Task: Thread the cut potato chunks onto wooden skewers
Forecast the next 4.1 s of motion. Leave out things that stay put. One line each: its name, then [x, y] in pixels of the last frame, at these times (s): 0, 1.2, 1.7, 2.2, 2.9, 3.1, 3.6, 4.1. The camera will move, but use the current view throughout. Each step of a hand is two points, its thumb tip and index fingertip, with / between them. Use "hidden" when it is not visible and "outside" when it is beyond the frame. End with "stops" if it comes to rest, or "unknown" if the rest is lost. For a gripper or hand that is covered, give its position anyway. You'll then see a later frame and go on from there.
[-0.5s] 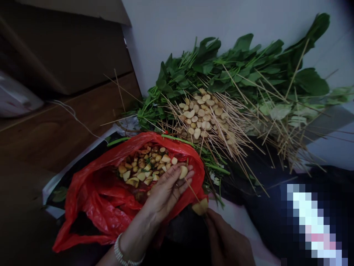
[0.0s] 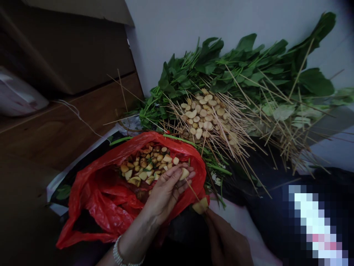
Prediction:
wooden skewer with potato slice: [201, 205] [184, 216] [188, 210] [192, 204] [206, 196] [205, 196] [194, 201] [202, 197]
pale potato slice: [184, 174] [172, 188] [179, 191] [187, 194] [203, 187] [201, 187] [191, 192] [199, 188]
left hand: [182, 169]/[186, 166] [166, 186]/[173, 183] unknown
right hand: [210, 224]/[201, 210] [192, 233]/[182, 223] unknown

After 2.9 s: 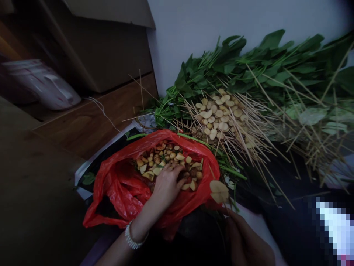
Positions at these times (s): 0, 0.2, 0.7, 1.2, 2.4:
wooden skewer with potato slice: [220, 197] [219, 196] [208, 200] [216, 197] [210, 196]
pale potato slice: [217, 187] [216, 187] [205, 191] [213, 188] [206, 187]
left hand: [185, 178]/[187, 172] [186, 178]/[187, 173] [181, 168]/[186, 163] [178, 166]/[181, 161] [180, 163]/[184, 161]
right hand: [229, 222]/[222, 210] [228, 222]/[221, 210] [221, 225]/[211, 212] [225, 221]/[218, 210] [220, 220]/[211, 209]

